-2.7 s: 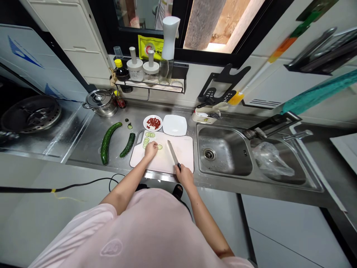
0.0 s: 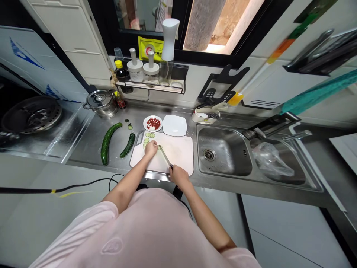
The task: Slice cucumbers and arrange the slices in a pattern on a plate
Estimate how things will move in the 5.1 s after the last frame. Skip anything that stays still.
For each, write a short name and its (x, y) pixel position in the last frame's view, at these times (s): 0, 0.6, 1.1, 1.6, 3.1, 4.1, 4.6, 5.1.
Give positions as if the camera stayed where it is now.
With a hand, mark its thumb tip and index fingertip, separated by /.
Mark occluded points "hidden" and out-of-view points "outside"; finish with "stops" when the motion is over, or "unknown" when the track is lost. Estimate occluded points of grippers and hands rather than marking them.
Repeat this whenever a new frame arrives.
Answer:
kitchen knife with black handle: (167, 159) (168, 161) (167, 159) (167, 158) (167, 159) (168, 161) (169, 162) (175, 158)
right hand: (171, 168)/(173, 170) (173, 173)/(176, 176) (171, 169)/(173, 171) (171, 168)/(173, 170) (171, 168)/(173, 170) (173, 172)/(175, 174) (174, 174)/(176, 176) (178, 169)/(180, 173)

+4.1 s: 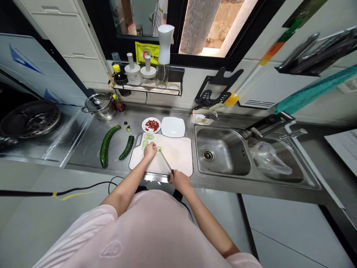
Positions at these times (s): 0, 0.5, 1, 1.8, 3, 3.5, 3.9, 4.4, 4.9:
kitchen knife with black handle: (167, 162) (168, 164) (174, 159) stops
round cucumber slice: (158, 149) (159, 149) (159, 148) (159, 149) (144, 150) (145, 150) hidden hidden hidden
left hand: (155, 148)/(156, 146) (156, 149)/(156, 147) (157, 149)/(157, 145) (157, 148)/(158, 147) (142, 151)/(142, 149) (143, 150)/(143, 147) (150, 140)/(149, 137) stops
right hand: (172, 173)/(174, 175) (173, 175)/(176, 178) (177, 171)/(180, 174) (177, 168)/(180, 171) (177, 168)/(179, 171) (177, 168)/(180, 171) (177, 168)/(180, 171) stops

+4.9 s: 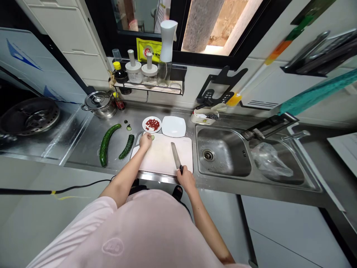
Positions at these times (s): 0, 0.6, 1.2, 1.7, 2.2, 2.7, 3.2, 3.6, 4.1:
kitchen knife with black handle: (177, 158) (173, 156) (167, 160) (166, 159) (166, 158) (166, 159) (168, 161) (166, 158) (166, 159)
round cucumber slice: (152, 138) (159, 147) stops
left hand: (150, 138)/(151, 137) (156, 147)/(157, 146) (156, 144)/(156, 144) stops
right hand: (179, 170)/(182, 170) (176, 169)/(179, 171) (171, 172)/(174, 173) (172, 171)/(175, 172) (171, 170)/(174, 170) (172, 170)/(174, 169) (174, 175)/(176, 175) (171, 170)/(174, 170) (171, 170)/(173, 170)

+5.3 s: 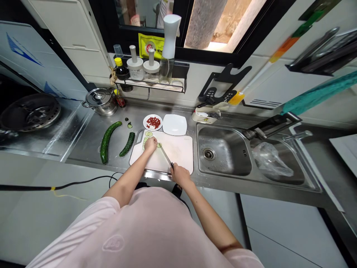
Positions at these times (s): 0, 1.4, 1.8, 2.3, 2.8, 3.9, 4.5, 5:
kitchen knife with black handle: (167, 157) (168, 158) (167, 156) (167, 156) (168, 159) (178, 155) stops
round cucumber slice: (159, 145) (159, 144) (159, 145) (159, 145) (159, 145) (159, 145) (159, 146) (149, 150)
left hand: (156, 143)/(156, 142) (156, 143)/(157, 142) (157, 143)/(156, 142) (157, 143)/(157, 142) (156, 142)/(156, 142) (158, 145)/(158, 143) (158, 145)/(157, 145) (148, 150)/(147, 149)
right hand: (172, 168)/(174, 168) (173, 170)/(175, 171) (172, 168)/(174, 168) (172, 168)/(174, 167) (174, 171)/(176, 172) (179, 168)/(182, 171) stops

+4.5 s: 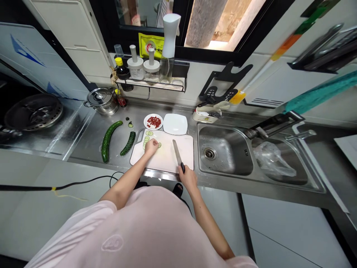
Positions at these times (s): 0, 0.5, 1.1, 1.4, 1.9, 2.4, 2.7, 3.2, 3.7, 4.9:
kitchen knife with black handle: (178, 155) (177, 155) (177, 155) (177, 154) (177, 154) (177, 155) (176, 154) (176, 154) (176, 153) (168, 158)
round cucumber slice: (159, 145) (149, 149) (145, 150) (145, 150) hidden hidden hidden hidden hidden hidden
round cucumber slice: (151, 133) (151, 133) (151, 133) (151, 133) (151, 133) (151, 133) (151, 133) (150, 133) (161, 145) (161, 145)
left hand: (159, 144)/(157, 144) (148, 149)/(148, 149) (142, 149)/(143, 148) (142, 150)/(143, 149) (147, 141)/(147, 139) (150, 136)/(149, 133) (149, 136)/(149, 132) (150, 135)/(151, 133) (159, 145)/(160, 143) (158, 143)/(159, 141)
right hand: (180, 167)/(183, 170) (179, 167)/(182, 169) (179, 167)/(182, 169) (179, 167)/(182, 169) (179, 167)/(182, 170) (179, 167)/(182, 170) (179, 167)/(182, 170) (179, 166)/(182, 169) (178, 166)/(182, 169) (172, 169)/(175, 171)

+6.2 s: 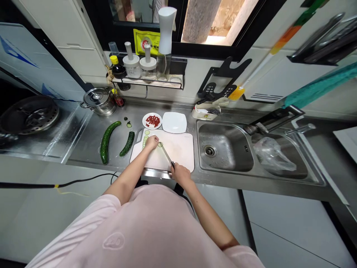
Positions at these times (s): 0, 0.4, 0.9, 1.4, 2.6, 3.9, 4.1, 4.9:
kitchen knife with black handle: (168, 156) (168, 156) (169, 158) (168, 156) (168, 157) (169, 158) (169, 159) (177, 158)
right hand: (172, 167)/(174, 168) (173, 168)/(175, 169) (174, 170)/(176, 172) (172, 167)/(175, 168) (174, 169)/(177, 171) (174, 170)/(177, 171) (174, 171)/(178, 173) (179, 171)/(182, 173)

